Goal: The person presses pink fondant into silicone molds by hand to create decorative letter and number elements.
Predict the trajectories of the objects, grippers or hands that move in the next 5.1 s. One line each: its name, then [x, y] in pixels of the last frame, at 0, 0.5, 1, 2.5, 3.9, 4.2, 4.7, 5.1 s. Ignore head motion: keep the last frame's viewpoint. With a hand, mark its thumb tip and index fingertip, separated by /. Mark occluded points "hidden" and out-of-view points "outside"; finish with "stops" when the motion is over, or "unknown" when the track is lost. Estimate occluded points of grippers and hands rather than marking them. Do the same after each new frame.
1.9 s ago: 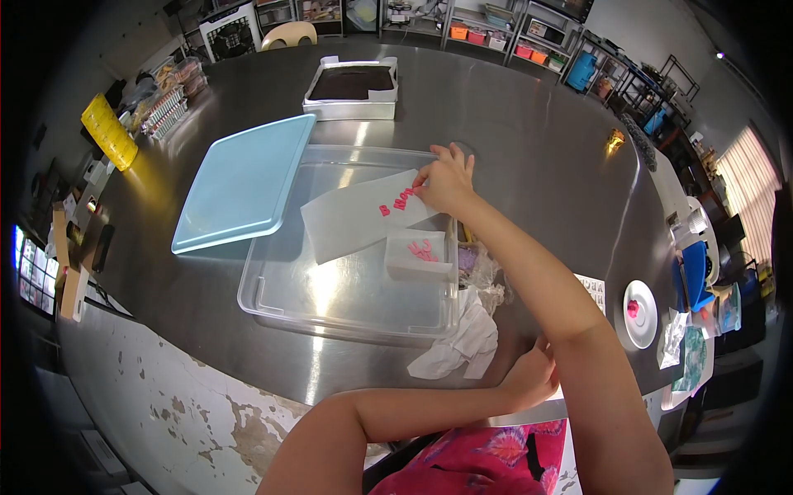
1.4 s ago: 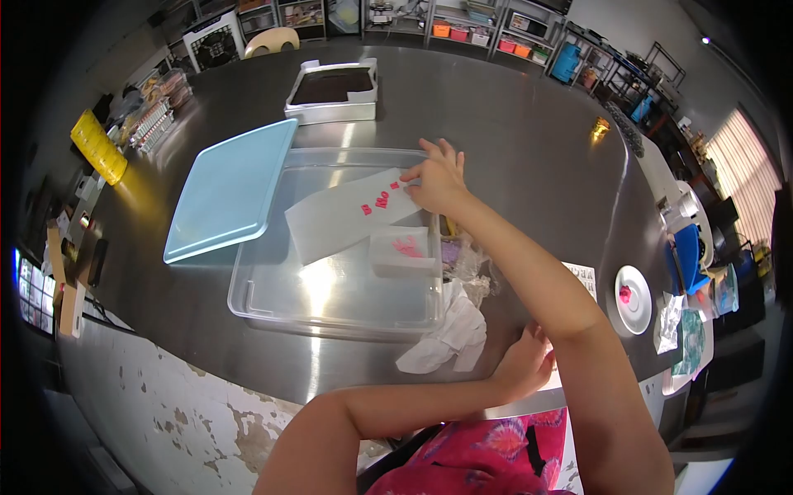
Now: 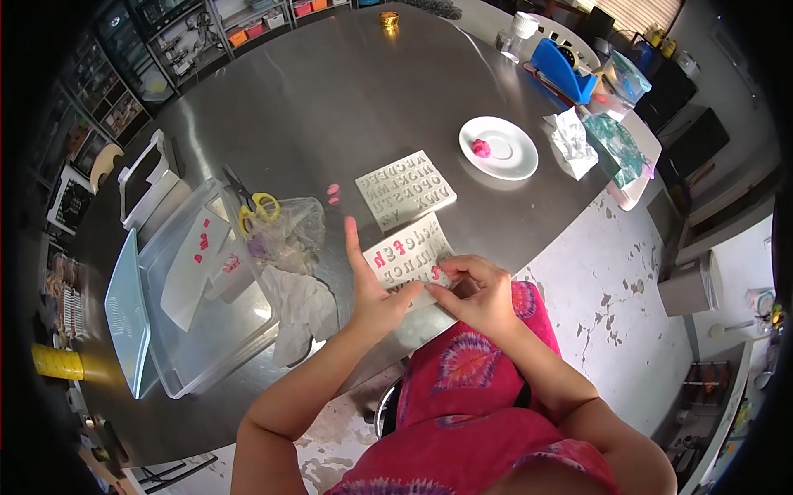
white silicone lowercase alphabet mold: [410, 257] [410, 255] [404, 269] [415, 267] [405, 262] [404, 263] [400, 262] [391, 267]
pink fondant letter r: [435, 272] [434, 270] [376, 240] [213, 237] stops
pink fondant letter h: [379, 260] [379, 260] hidden hidden [383, 239] [384, 242] [382, 224] [385, 246]
left hand: [417, 282]/[352, 220] [418, 280]/[346, 220] [423, 277]/[348, 227] [418, 271]/[375, 228] [395, 258]/[392, 243] [393, 257]/[390, 244] [389, 256]/[377, 235] [394, 256]/[388, 241]
right hand: [435, 285]/[444, 266] [434, 284]/[435, 273] [376, 249]/[375, 239] [221, 238]/[217, 233] [396, 252]/[391, 240] [395, 249]/[391, 240] [395, 216]/[388, 219] [394, 241]/[392, 238]

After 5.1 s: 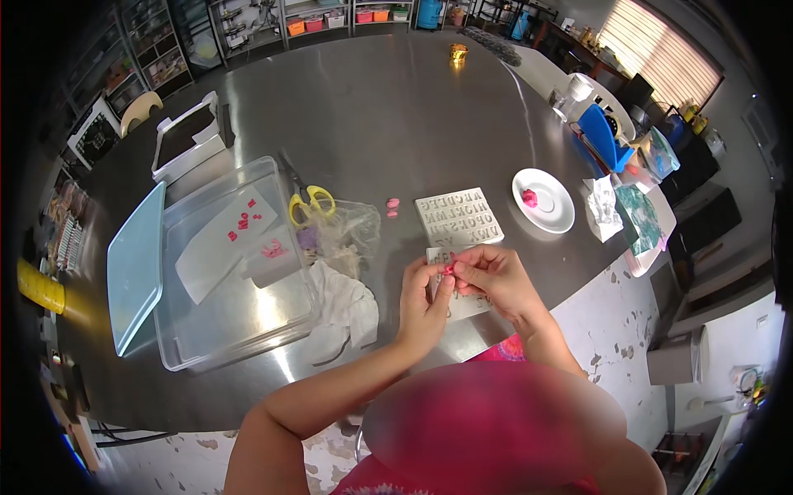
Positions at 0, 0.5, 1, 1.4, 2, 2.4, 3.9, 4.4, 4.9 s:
white silicone lowercase alphabet mold: [461, 290] [461, 290] [461, 290] [461, 290] hidden hidden [471, 293] [477, 304] [465, 310]
pink fondant letter h: [450, 269] [450, 270] [454, 275] [444, 257] [220, 227] [224, 224] [238, 218] stops
left hand: [449, 279]/[445, 264] [449, 277]/[448, 269] [457, 283]/[452, 275] [453, 284]/[450, 265] [469, 297]/[434, 255] [470, 293]/[439, 254] [464, 304]/[448, 264] [442, 287]/[437, 265] [433, 282]/[422, 259]
right hand: [458, 265]/[453, 263] [464, 267]/[459, 264] [467, 275]/[462, 267] [452, 255]/[448, 248] [229, 224]/[231, 224] [241, 216]/[236, 218] [490, 254]/[484, 239] [492, 284]/[495, 258] [468, 275]/[463, 266]

